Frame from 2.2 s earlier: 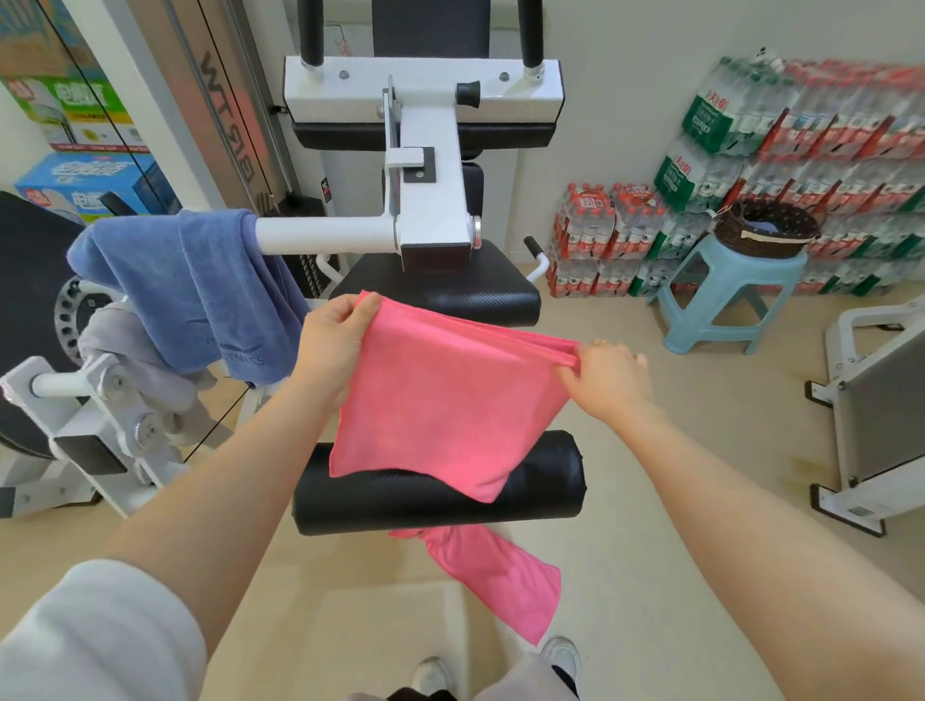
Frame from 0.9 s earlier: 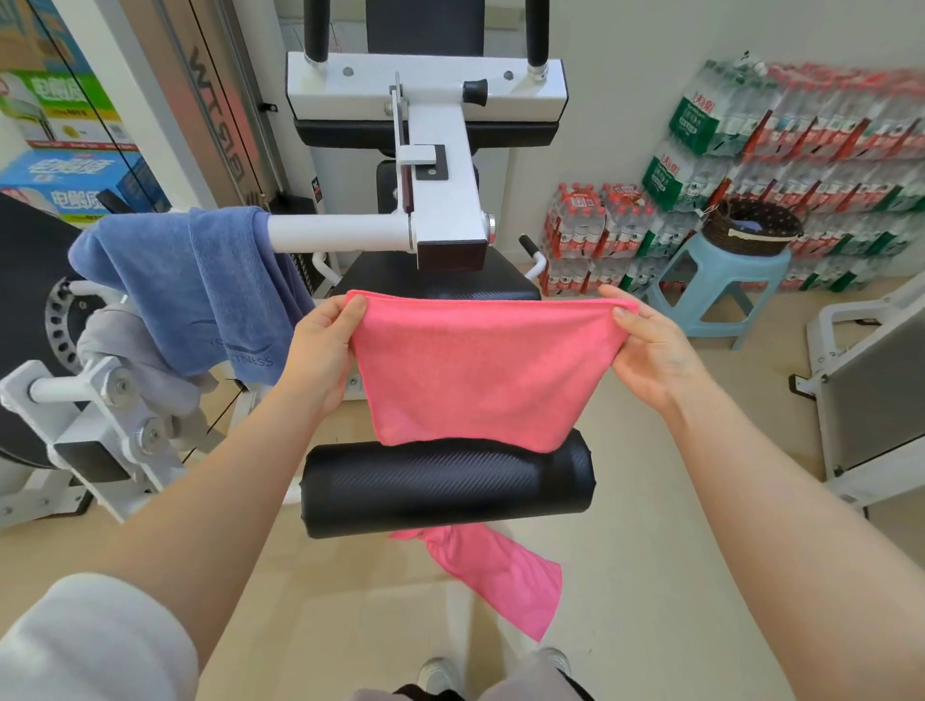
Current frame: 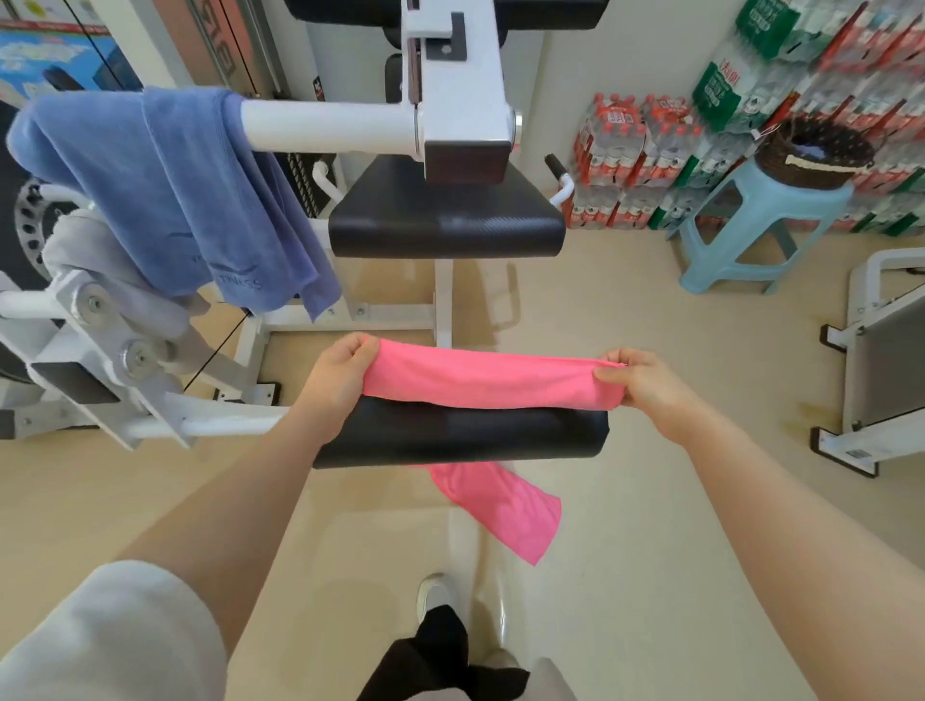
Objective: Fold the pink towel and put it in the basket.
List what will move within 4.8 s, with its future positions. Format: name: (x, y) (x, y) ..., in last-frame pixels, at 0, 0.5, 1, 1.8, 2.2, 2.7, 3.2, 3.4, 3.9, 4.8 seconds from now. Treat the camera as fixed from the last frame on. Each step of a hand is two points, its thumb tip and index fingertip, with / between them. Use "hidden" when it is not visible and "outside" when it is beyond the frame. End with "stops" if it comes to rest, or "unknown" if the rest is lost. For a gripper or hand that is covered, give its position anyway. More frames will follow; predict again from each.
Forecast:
pink towel: (488, 379) (488, 432) (470, 398) (473, 406) (472, 406) (483, 398) (475, 405) (473, 405) (467, 405) (474, 411)
left hand: (376, 341)/(387, 358) (384, 419)/(387, 442) (389, 342)/(393, 360) (455, 403)/(450, 380) (455, 425)/(420, 384) (494, 360)/(496, 344) (421, 368)/(401, 369) (416, 361)/(403, 372) (405, 358)/(423, 339) (461, 435)/(436, 387)
right hand: (593, 375)/(596, 373) (588, 448)/(590, 449) (540, 360)/(539, 362) (565, 382)/(559, 392) (565, 372)/(573, 363) (530, 344)/(533, 340) (555, 355)/(552, 365) (553, 352)/(553, 359) (552, 350)/(570, 353) (543, 394)/(559, 397)

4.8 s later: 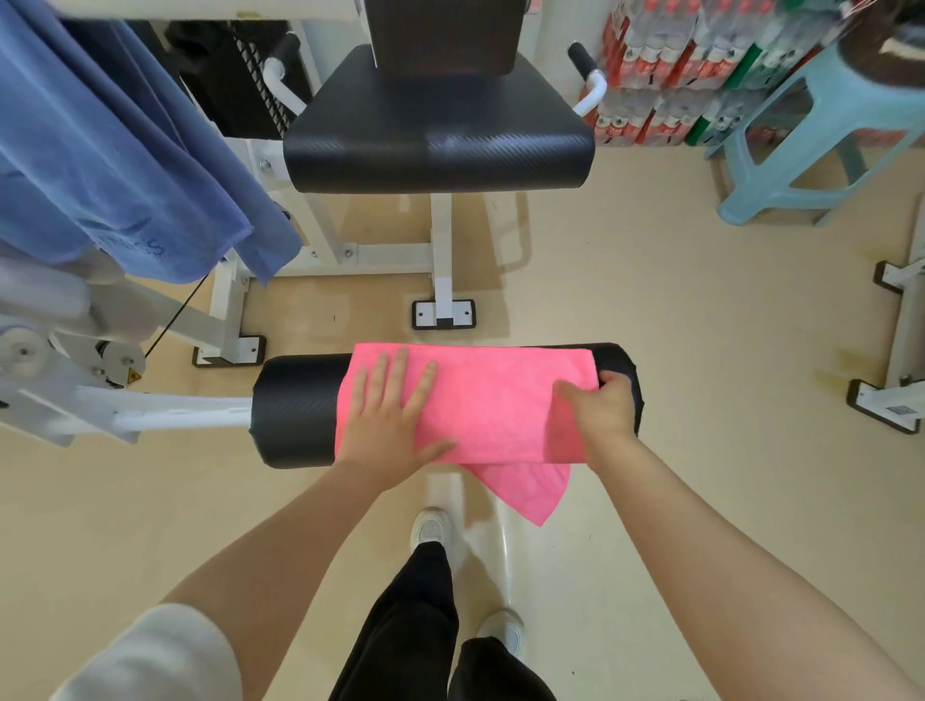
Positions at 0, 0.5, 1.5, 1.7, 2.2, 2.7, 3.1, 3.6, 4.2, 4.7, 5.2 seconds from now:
pink towel: (471, 403) (479, 406) (380, 397) (393, 399) (409, 383) (670, 340) outside outside outside outside outside
left hand: (454, 438)/(423, 372) (489, 441)/(482, 355) (332, 385)/(337, 331) (396, 422)/(385, 368) (409, 386)/(362, 342) (656, 244)/(642, 276) outside outside outside outside outside
right hand: (559, 382)/(579, 382) (545, 394)/(536, 372) (398, 421)/(430, 343) (410, 392)/(429, 338) (430, 362)/(422, 356) (738, 324)/(709, 314) outside outside outside outside outside

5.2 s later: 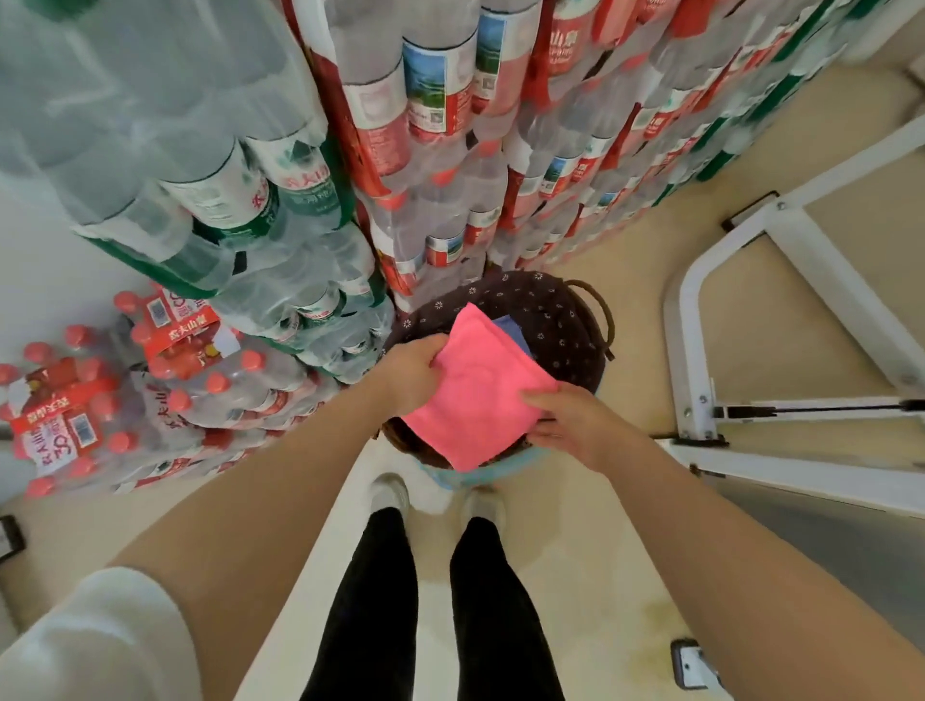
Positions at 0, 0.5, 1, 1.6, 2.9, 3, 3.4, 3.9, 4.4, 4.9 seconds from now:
left hand: (427, 363)/(449, 359) (445, 362)/(435, 360) (488, 401)/(472, 348) (457, 425)/(444, 364) outside outside outside unknown
right hand: (517, 393)/(519, 388) (519, 364)/(517, 326) (482, 411)/(488, 354) (506, 392)/(505, 362) outside outside outside unknown

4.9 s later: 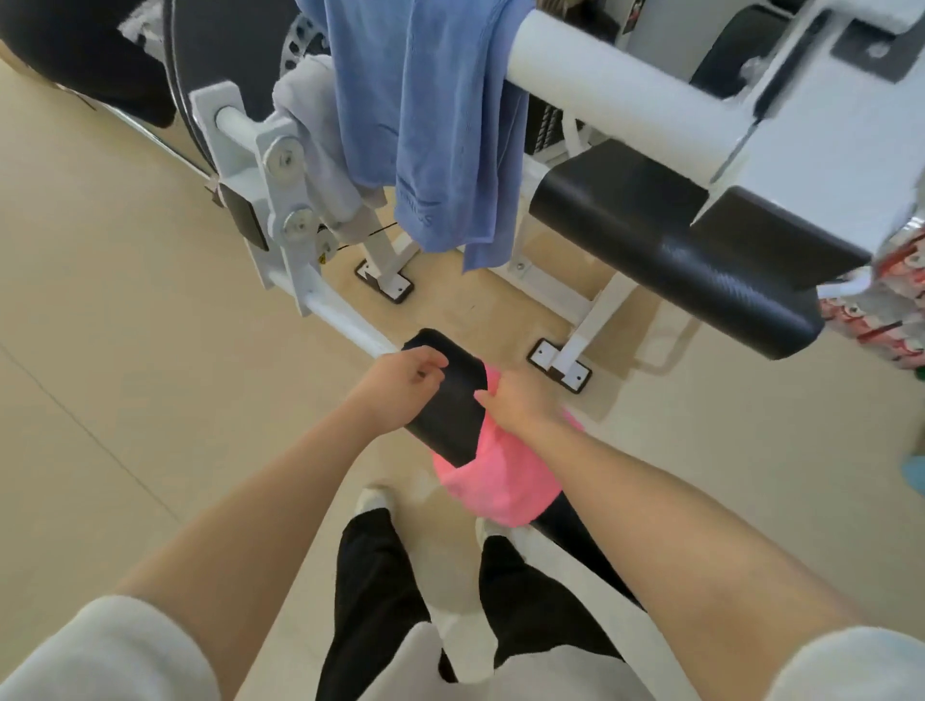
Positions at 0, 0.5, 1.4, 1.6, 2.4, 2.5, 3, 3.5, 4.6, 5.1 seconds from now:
pink towel: (506, 465) (494, 451) (557, 556) (511, 589) (549, 627) (530, 643) (531, 688) (533, 686) (517, 666) (521, 680)
left hand: (436, 368)/(448, 359) (447, 366)/(479, 350) (494, 614)/outside (556, 595)/(547, 654) outside/(581, 615) outside/(600, 685) outside outside outside outside
right hand: (478, 391)/(499, 391) (493, 386)/(489, 404) outside outside outside outside outside outside outside outside

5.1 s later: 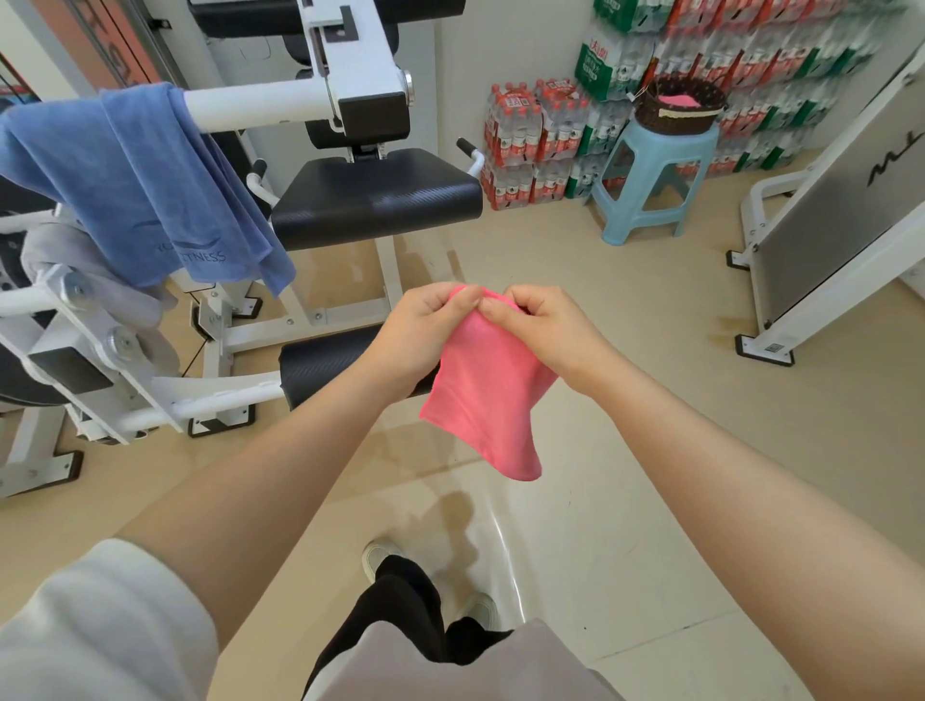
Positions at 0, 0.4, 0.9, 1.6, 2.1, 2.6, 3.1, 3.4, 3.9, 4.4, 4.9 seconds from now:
pink towel: (488, 384) (454, 381) (425, 347) (428, 366) (388, 335) (363, 269) (351, 236) (352, 235) (381, 225) (404, 340) (389, 334)
left hand: (475, 288)/(499, 301) (399, 251)/(409, 265) (341, 258)/(351, 271) (329, 266)/(350, 281) (300, 247)/(310, 259) (285, 179)/(283, 188) (293, 168)/(289, 170) (286, 161)/(292, 165) (300, 196)/(313, 204) (332, 335)/(342, 351) (306, 324)/(318, 334)
right hand: (477, 306)/(505, 335) (545, 397)/(560, 389) (541, 360)/(551, 374) (537, 327)/(563, 326) (519, 292)/(530, 291) (503, 243)/(499, 241) (478, 198)/(477, 197) (482, 202)/(471, 200) (508, 213)/(495, 199) (515, 365)/(513, 354) (472, 305)/(457, 308)

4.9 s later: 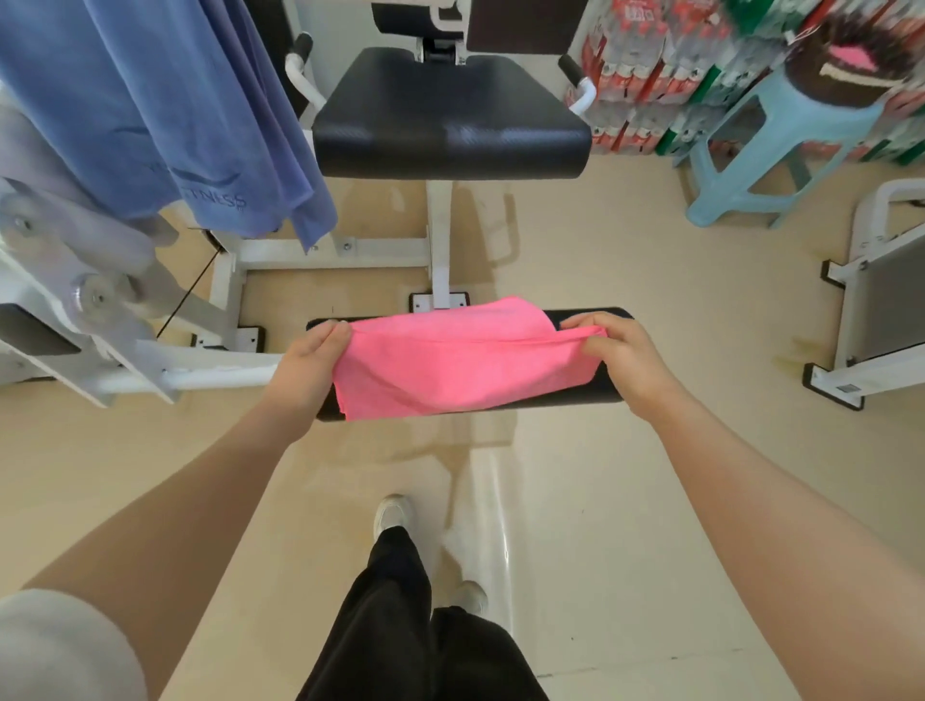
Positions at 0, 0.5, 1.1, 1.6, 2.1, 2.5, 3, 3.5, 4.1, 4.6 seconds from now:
pink towel: (460, 361) (443, 350) (441, 350) (444, 342) (452, 350) (485, 359) (477, 362) (491, 362) (435, 352) (418, 365)
left hand: (348, 324)/(362, 342) (350, 301)/(352, 316) (344, 318)/(342, 317) (431, 387)/(407, 346) (395, 439)/(403, 343) (457, 410)/(459, 334) (423, 385)/(388, 305) (471, 426)/(488, 331) (411, 334)/(429, 317) (384, 320)/(396, 337)
right hand: (584, 346)/(559, 341) (543, 292)/(535, 299) (548, 295)/(550, 305) (424, 328)/(429, 304) (534, 317)/(544, 322) (586, 354)/(611, 332) (551, 344)/(577, 313) (560, 355)/(571, 359) (423, 339)/(423, 299) (434, 339)/(429, 314)

